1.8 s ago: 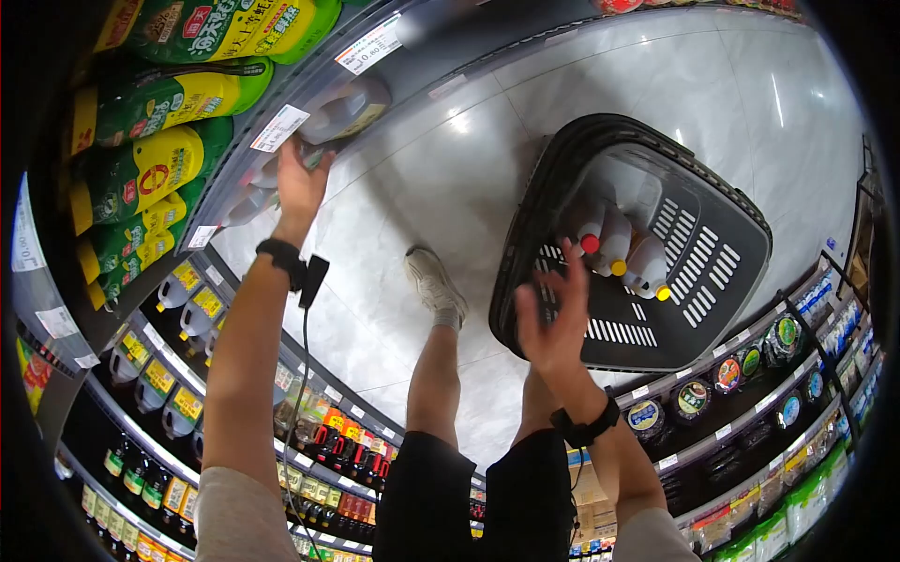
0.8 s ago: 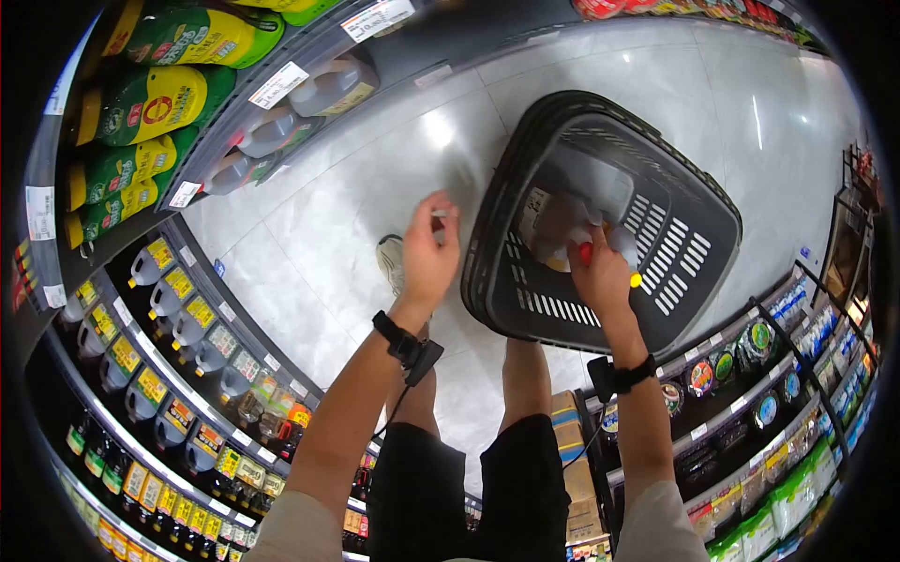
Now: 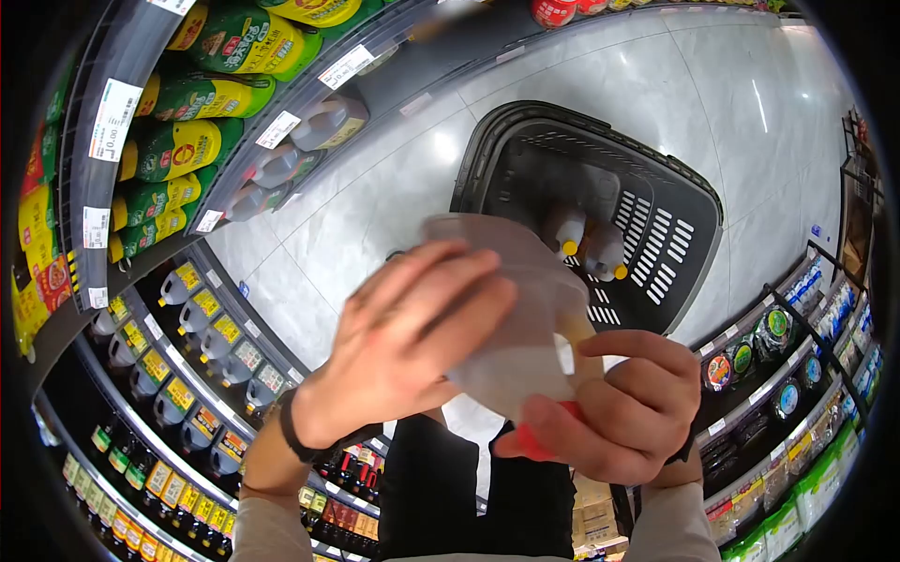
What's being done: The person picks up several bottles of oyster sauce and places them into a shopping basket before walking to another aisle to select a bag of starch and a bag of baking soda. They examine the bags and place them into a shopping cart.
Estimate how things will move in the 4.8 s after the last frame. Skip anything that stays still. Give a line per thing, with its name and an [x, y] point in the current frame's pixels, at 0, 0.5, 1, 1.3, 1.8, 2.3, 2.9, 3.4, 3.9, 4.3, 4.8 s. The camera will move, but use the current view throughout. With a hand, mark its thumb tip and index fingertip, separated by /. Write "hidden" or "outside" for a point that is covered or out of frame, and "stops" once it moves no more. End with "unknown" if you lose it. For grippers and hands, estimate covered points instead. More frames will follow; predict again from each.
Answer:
red-capped sauce jug: [509, 316] [410, 199] [380, 112] [393, 100] [388, 75] [378, 83] stops
yellow-capped sauce jug: [565, 228] [565, 228] [565, 228] [565, 228] [565, 228] [565, 228] [559, 218] [553, 233] [606, 279] [748, 349] [662, 73]
black plastic shopping basket: [593, 218] [593, 218] [593, 218] [575, 221] [571, 212] [571, 214] [578, 215] [582, 221] [602, 224] stops
left hand: [455, 354]/[500, 292] [369, 238]/[375, 161] [388, 135]/[354, 90] [394, 122]/[375, 84] [395, 88]/[364, 67] [372, 92]/[342, 79] [473, 173]/[473, 163] [480, 173]/[479, 160] [564, 325]/[610, 245] [614, 352]/[679, 270] [590, 126]/[602, 26]
right hand: [499, 432]/[531, 414] [383, 273]/[421, 218] [448, 282]/[450, 237] [480, 274]/[456, 242] [480, 275]/[455, 245] [544, 222]/[568, 203] [554, 235]/[580, 213] [562, 266]/[579, 226] [606, 344]/[614, 315] [708, 424]/[746, 397] [703, 152]/[733, 102]

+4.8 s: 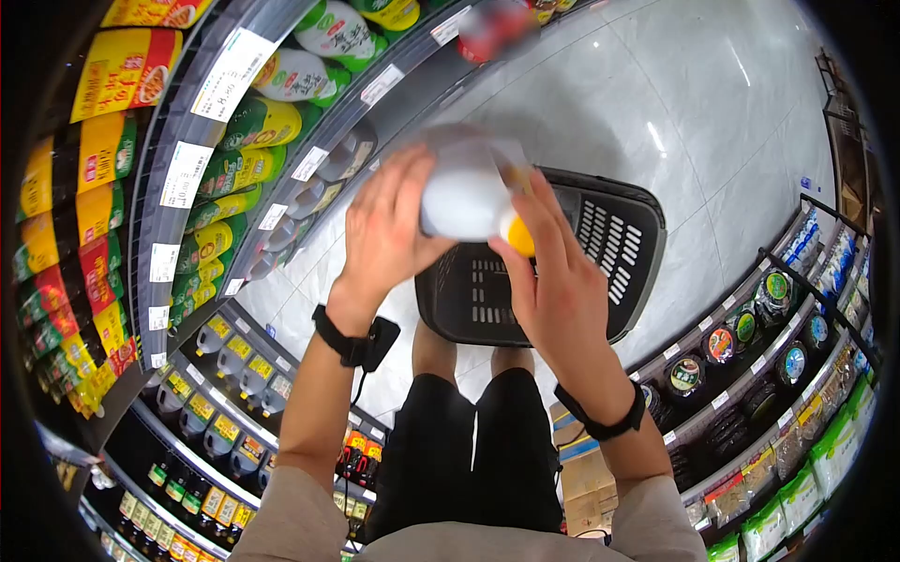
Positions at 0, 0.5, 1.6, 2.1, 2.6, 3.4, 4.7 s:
yellow-capped sauce jug: [467, 190] [392, 138] [389, 112] stops
yellow-capped sauce jug: [567, 256] [567, 256] [567, 256] [567, 251] [609, 248] [479, 119] [445, 70]
black plastic shopping basket: [548, 256] [548, 256] [548, 256] [553, 242] [592, 247] [579, 228] [579, 228]
left hand: [450, 221]/[432, 156] [403, 155]/[372, 124] [397, 169]/[384, 160] [494, 192]/[480, 178] [571, 185]/[553, 159] [474, 150]/[439, 111] [435, 146]/[430, 129]
right hand: [498, 243]/[520, 196] [394, 142]/[398, 128] [558, 208]/[561, 205] [564, 269]/[588, 253] [623, 281]/[637, 269] [483, 166]/[481, 152] [425, 89]/[422, 68]

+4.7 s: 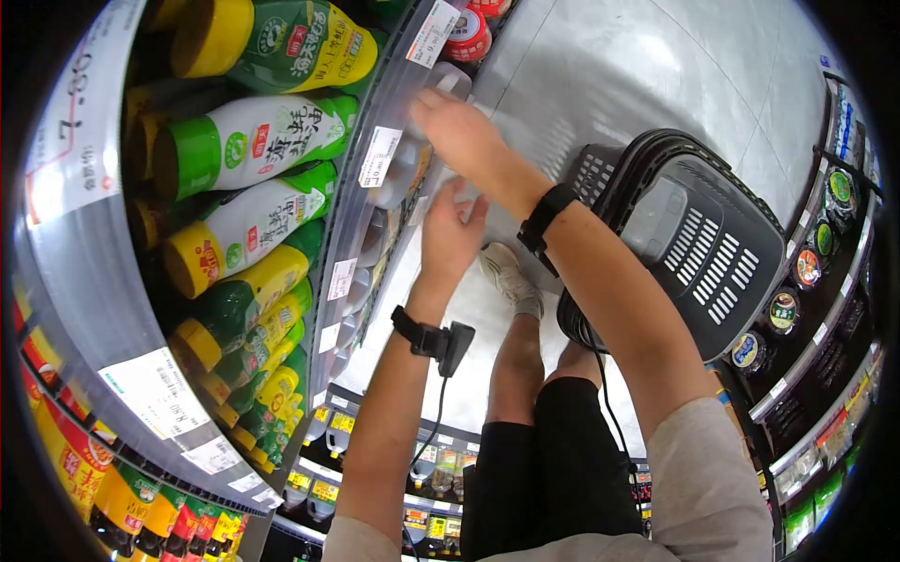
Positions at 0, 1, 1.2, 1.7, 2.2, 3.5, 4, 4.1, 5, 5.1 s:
black plastic shopping basket: [675, 246] [764, 294] [770, 318] [825, 348] [683, 354] [683, 354] [683, 354] [683, 354] hidden hidden
left hand: [481, 202]/[464, 181] [737, 260]/[720, 218] [742, 281]/[723, 241] [762, 164]/[742, 135] unknown
right hand: [435, 132]/[416, 107] [717, 321]/[735, 292] [749, 355]/[755, 331] [824, 310]/[821, 296] [855, 285]/[846, 278] unknown

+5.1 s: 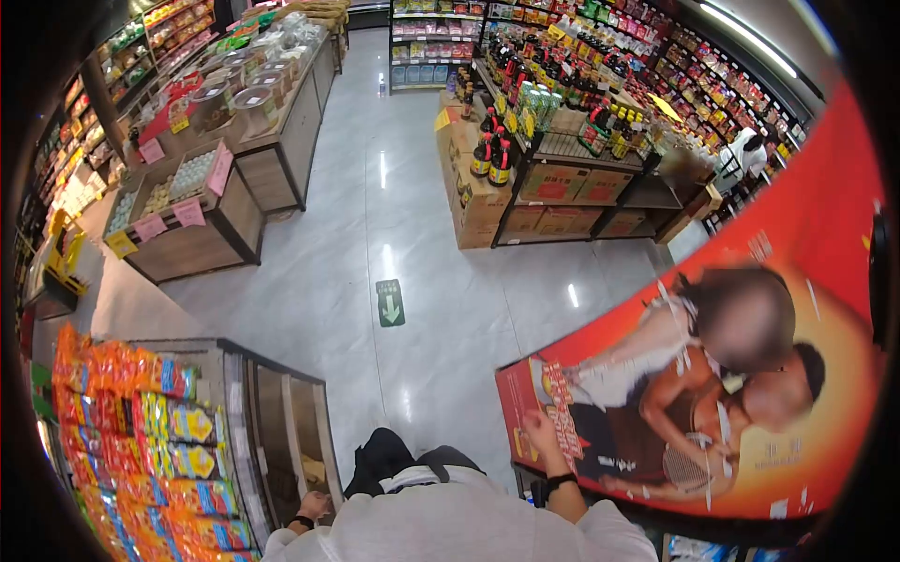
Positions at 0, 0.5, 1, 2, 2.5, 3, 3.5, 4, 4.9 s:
metal wire shopping cart: hidden hidden hidden [535, 98] [535, 98] [535, 98] [535, 98] [528, 87] [552, 90]
left hand: [334, 496]/[330, 503] [317, 276]/[316, 282] [332, 180]/[329, 186] [359, 80]/[357, 84] [375, 58]/[372, 61] [429, 36]/[428, 39] [475, 35]/[474, 38] [496, 46]/[492, 48] [521, 53]/[518, 54]
right hand: [524, 419]/[525, 418] [486, 314]/[488, 317] [471, 204]/[471, 208] [440, 96]/[440, 99] [452, 50]/[452, 53] [456, 60]/[456, 63] [510, 48]/[512, 51] [525, 58]/[526, 61] [554, 61]/[555, 64]

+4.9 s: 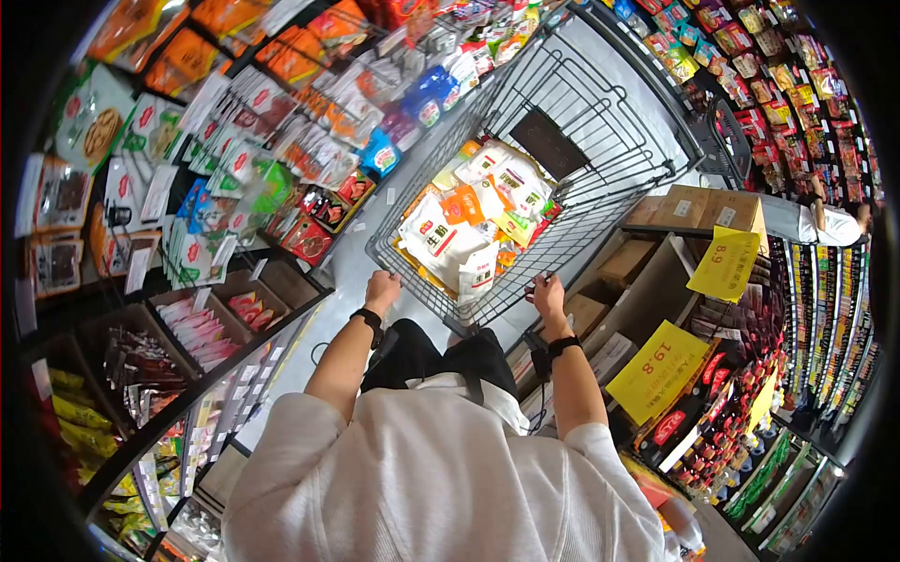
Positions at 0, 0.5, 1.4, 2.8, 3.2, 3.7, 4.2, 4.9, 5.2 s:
metal wire shopping cart: [506, 197] [557, 134] [624, 53] [677, 23] stops
white starch bag with red label: [436, 233] [436, 233] [436, 233] [436, 233] [436, 233] [622, 57] [630, 48] outside outside
left hand: [401, 276]/[397, 284] [464, 190]/[460, 197] [573, 71]/[568, 80] [572, 90]/[571, 101] [595, 54]/[592, 63] [613, 55]/[609, 64] [600, 45]/[596, 50] outside outside
right hand: [539, 276]/[543, 275] [594, 198]/[593, 199] [660, 100]/[659, 103] [680, 85]/[680, 89] [639, 56]/[644, 54] [622, 63]/[638, 56] [634, 47]/[636, 51] outside outside

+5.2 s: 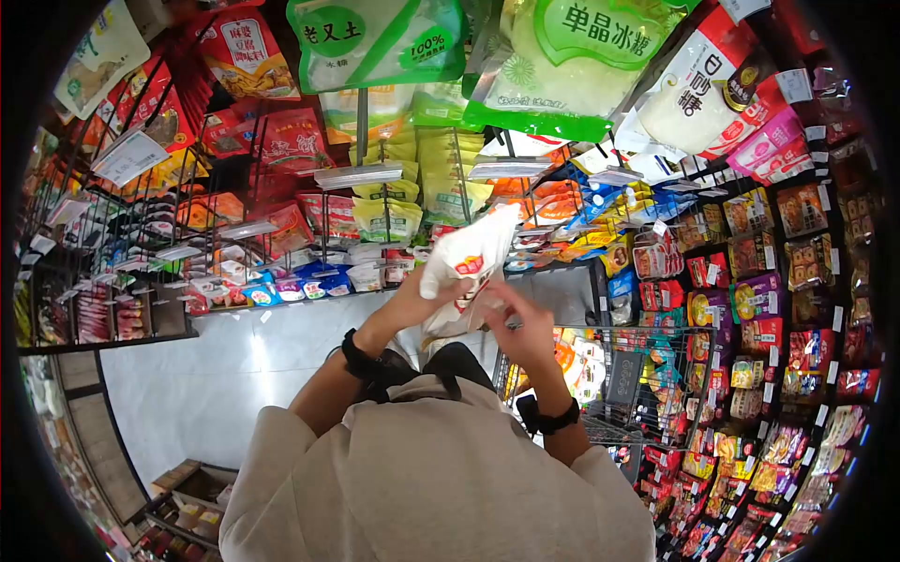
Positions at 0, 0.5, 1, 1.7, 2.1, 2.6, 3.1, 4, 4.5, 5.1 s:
metal wire shopping cart: [607, 377] [607, 377] [607, 377] [607, 377] [607, 377] [607, 377] [607, 377] [587, 381] [588, 383] [596, 381]
white starch bag with red label: [467, 270] [491, 288] [551, 234] [578, 202] [576, 205] [556, 173] [543, 156] [543, 156] [543, 156] hidden
left hand: [472, 287]/[473, 262] [483, 266]/[484, 249] [565, 191]/[558, 192] [591, 162]/[589, 152] [599, 161]/[597, 150] [549, 138]/[536, 114] [515, 191]/[504, 186] [413, 383]/[408, 383] [458, 394]/[445, 397] [529, 404]/[508, 391]
right hand: [487, 305]/[503, 277] [519, 255]/[518, 243] [595, 207]/[588, 201] [623, 180]/[615, 180] [622, 180]/[613, 179] [605, 139]/[604, 130] [589, 192]/[583, 187] [498, 397]/[507, 391] [535, 410]/[541, 403] [675, 439]/[688, 447]

